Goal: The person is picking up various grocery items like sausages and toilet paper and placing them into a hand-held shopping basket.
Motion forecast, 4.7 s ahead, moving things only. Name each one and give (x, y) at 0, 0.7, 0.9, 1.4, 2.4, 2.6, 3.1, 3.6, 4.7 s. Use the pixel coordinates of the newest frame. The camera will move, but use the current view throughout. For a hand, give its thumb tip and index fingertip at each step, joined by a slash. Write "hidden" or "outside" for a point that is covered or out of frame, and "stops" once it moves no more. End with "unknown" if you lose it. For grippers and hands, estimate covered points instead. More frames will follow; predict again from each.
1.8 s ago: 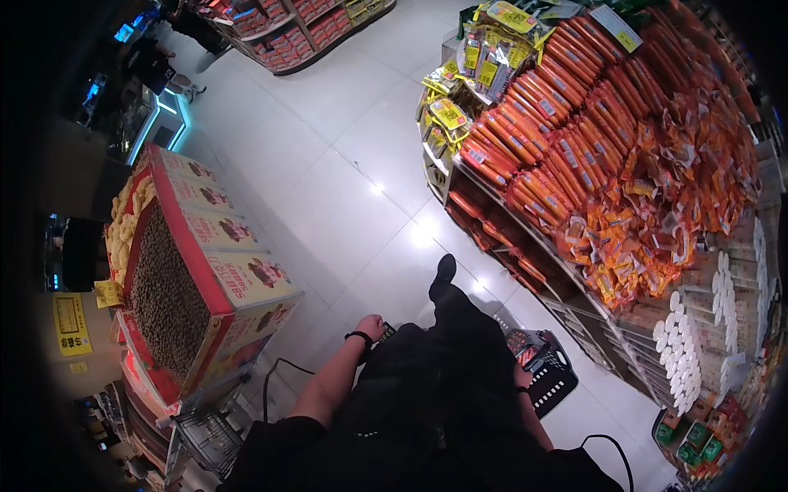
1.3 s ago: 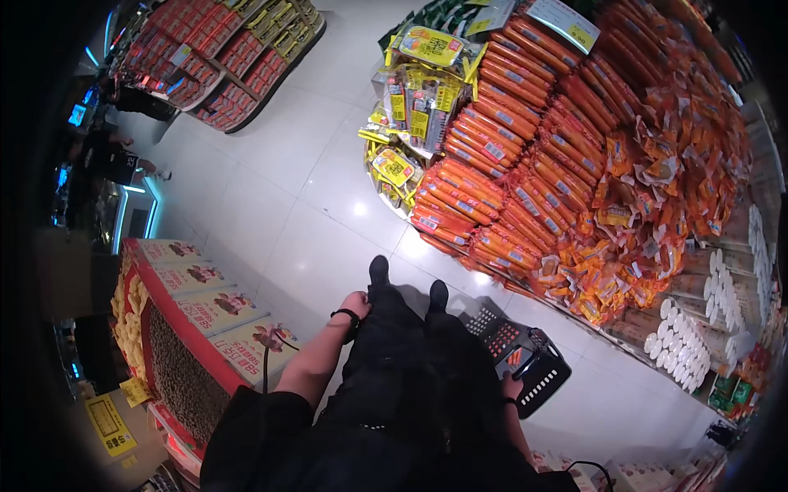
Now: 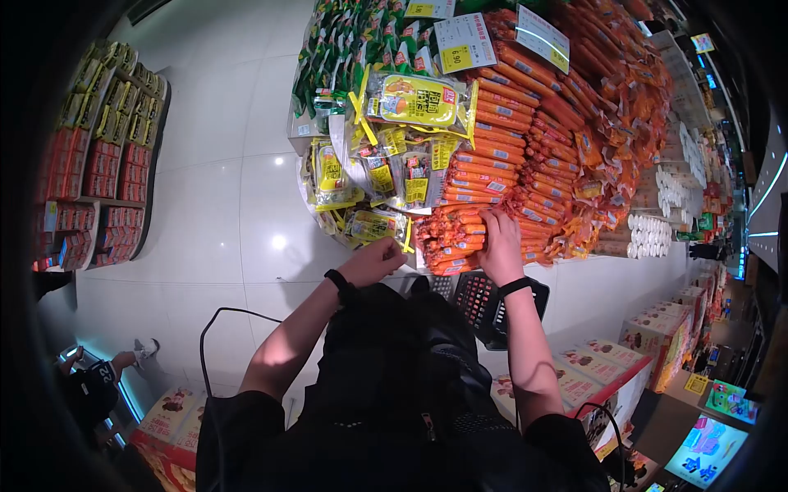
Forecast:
black plastic shopping basket: (515, 312) (515, 312) (515, 312) (515, 312) (515, 312) (515, 312) (515, 312) (515, 312) (544, 317)
net bundle of orange sausages: (452, 239) (467, 249) (451, 262) (465, 279) (472, 236) (475, 232) (468, 240) stops
left hand: (403, 259)/(396, 259) (450, 227)/(467, 233) (440, 232)/(459, 235) (441, 251)/(462, 261) (471, 225)/(464, 207) (471, 230)/(461, 204) (445, 250)/(445, 242) (447, 230)/(455, 235) (502, 309)/(500, 314)
right hand: (488, 246)/(487, 214) (485, 274)/(479, 252) (524, 284)/(535, 260) (533, 266)/(520, 253) (508, 225)/(508, 220) (499, 226)/(509, 218) (472, 264)/(487, 258) (463, 260)/(475, 249) (519, 326)/(536, 319)

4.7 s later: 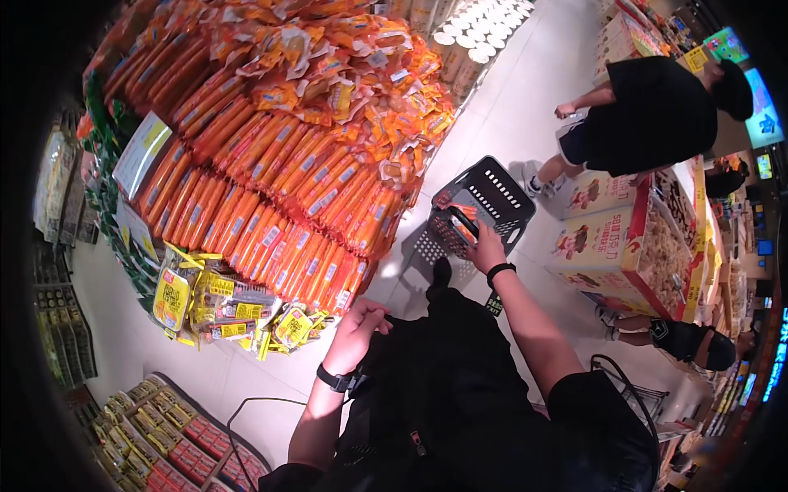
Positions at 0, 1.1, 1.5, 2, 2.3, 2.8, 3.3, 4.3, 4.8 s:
black plastic shopping basket: (485, 209) (530, 133) (522, 106) (533, 93) (536, 90) (538, 84) (539, 84) (533, 71) (532, 71)
left hand: (378, 311)/(388, 312) (508, 129)/(510, 134) (477, 52)/(478, 55) (510, 47)/(515, 56) (504, 39)/(513, 50) (498, 41)/(508, 48) (496, 43)/(506, 52) (527, 50)/(533, 56) (526, 52)/(531, 57)
right hand: (470, 247)/(478, 222) (534, 172)/(535, 170) (529, 132)/(531, 133) (546, 111)/(547, 113) (556, 115)/(558, 116) (557, 109)/(559, 110) (557, 106)/(558, 107) (545, 81)/(544, 82) (540, 76)/(540, 77)

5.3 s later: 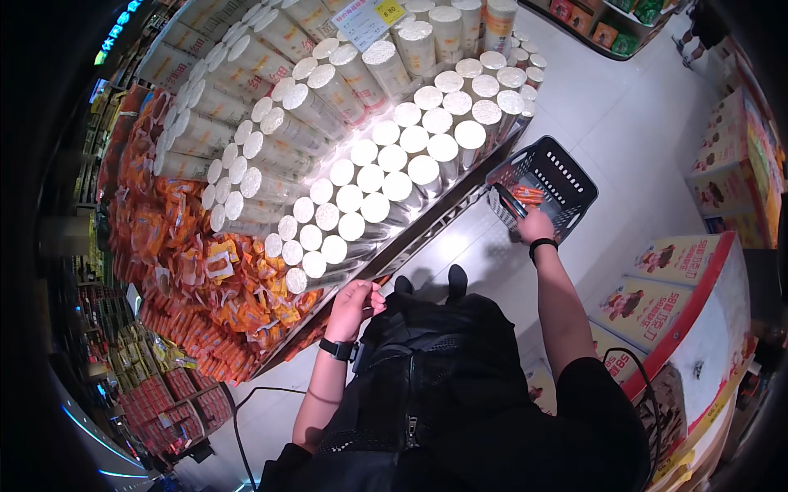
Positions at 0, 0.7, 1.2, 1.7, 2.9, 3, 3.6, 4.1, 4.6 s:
left hand: (366, 284)/(376, 288) (358, 271)/(368, 275) (331, 253)/(338, 248) (322, 244)/(309, 217) (353, 194)/(349, 175) (363, 192)/(359, 170) (376, 198)/(371, 178) (341, 221)/(338, 205) (349, 197)/(351, 181)
right hand: (520, 217)/(525, 214) (527, 215)/(532, 210) (449, 206)/(450, 201) (336, 236)/(319, 214) (540, 29)/(536, 38) (629, 3)/(622, 11) outside outside (512, 54)/(578, 64)

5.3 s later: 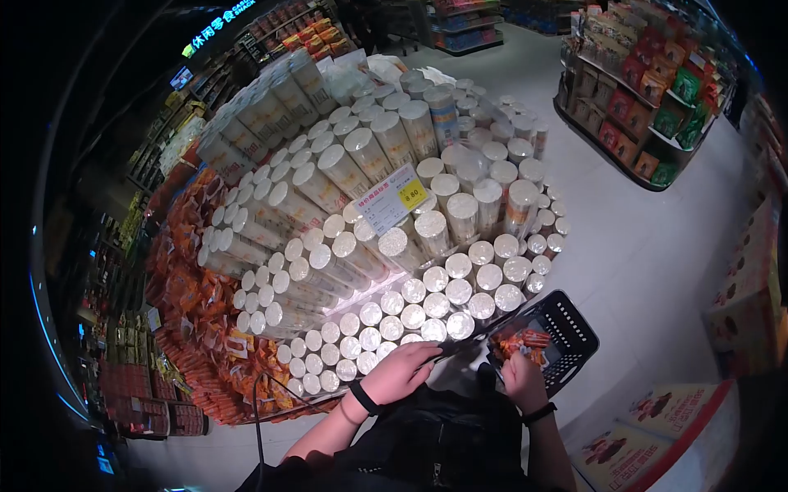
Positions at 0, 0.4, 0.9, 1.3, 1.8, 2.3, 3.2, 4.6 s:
black plastic shopping basket: (545, 344) (544, 347) (546, 341) (532, 337) (506, 366) (489, 389) (438, 416) (427, 427)
left hand: (431, 367)/(439, 351) (423, 399)/(424, 384) outside/(395, 491) outside outside outside (295, 489)/(299, 489) (270, 475)/(273, 474)
right hand: (507, 364)/(513, 369) (502, 394)/(510, 381) (504, 393)/(507, 389) (494, 389)/(512, 377) (450, 436)/(462, 426) (410, 449)/(420, 446) (356, 470)/(362, 469) (343, 460)/(351, 459)

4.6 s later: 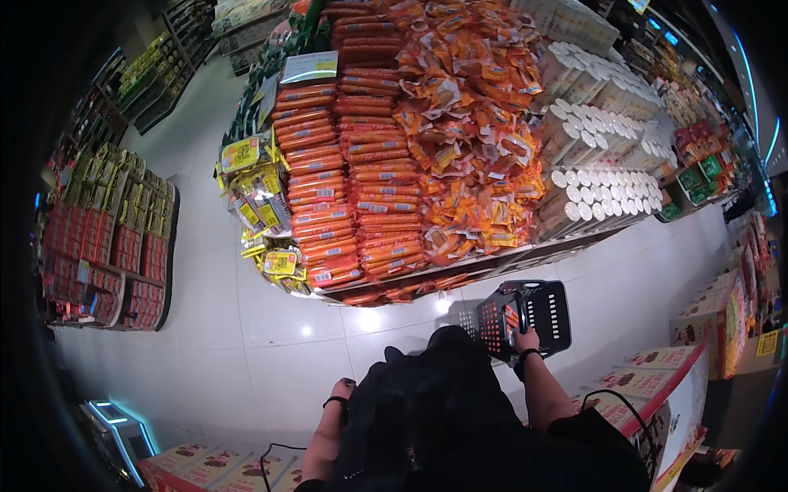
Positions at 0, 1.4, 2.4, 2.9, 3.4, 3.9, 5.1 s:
black plastic shopping basket: (532, 319) (533, 318) (538, 317) (576, 310) (585, 288) (590, 268) (601, 261)
left hand: (354, 384)/(354, 383) (361, 388)/(358, 389) (377, 392)/(371, 391) (427, 352)/(424, 353) (536, 280)/(533, 276) (568, 222)/(561, 210) (567, 209)/(562, 206)
right hand: (516, 331)/(520, 330) (514, 334)/(520, 331) (521, 331)/(525, 326) (554, 323)/(556, 320) (577, 317)/(578, 316) (583, 288)/(585, 287) (602, 225)/(601, 221)

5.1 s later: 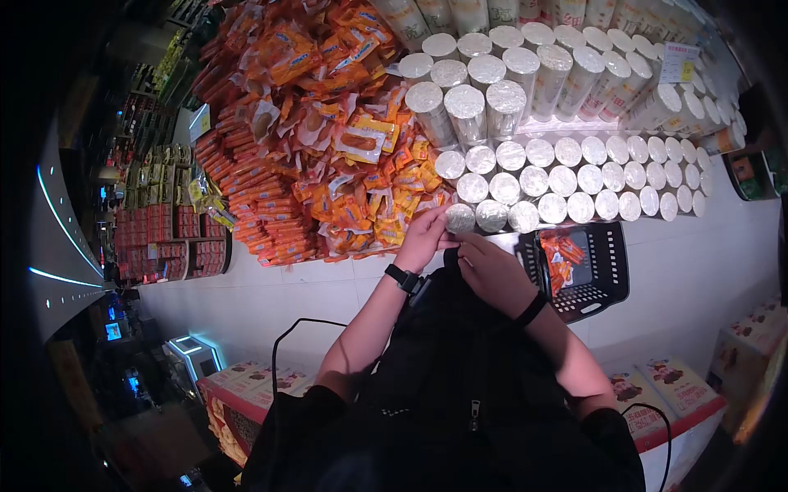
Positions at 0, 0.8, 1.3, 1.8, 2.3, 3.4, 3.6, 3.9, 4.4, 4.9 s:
right hand: (465, 263)/(466, 255) (445, 255)/(445, 246) (448, 255)/(448, 246) (450, 255)/(450, 245) (453, 257)/(452, 247) (453, 255)/(457, 250) (455, 254)/(459, 250) (457, 252)/(462, 248) (462, 255)/(467, 247) (456, 248)/(460, 244)

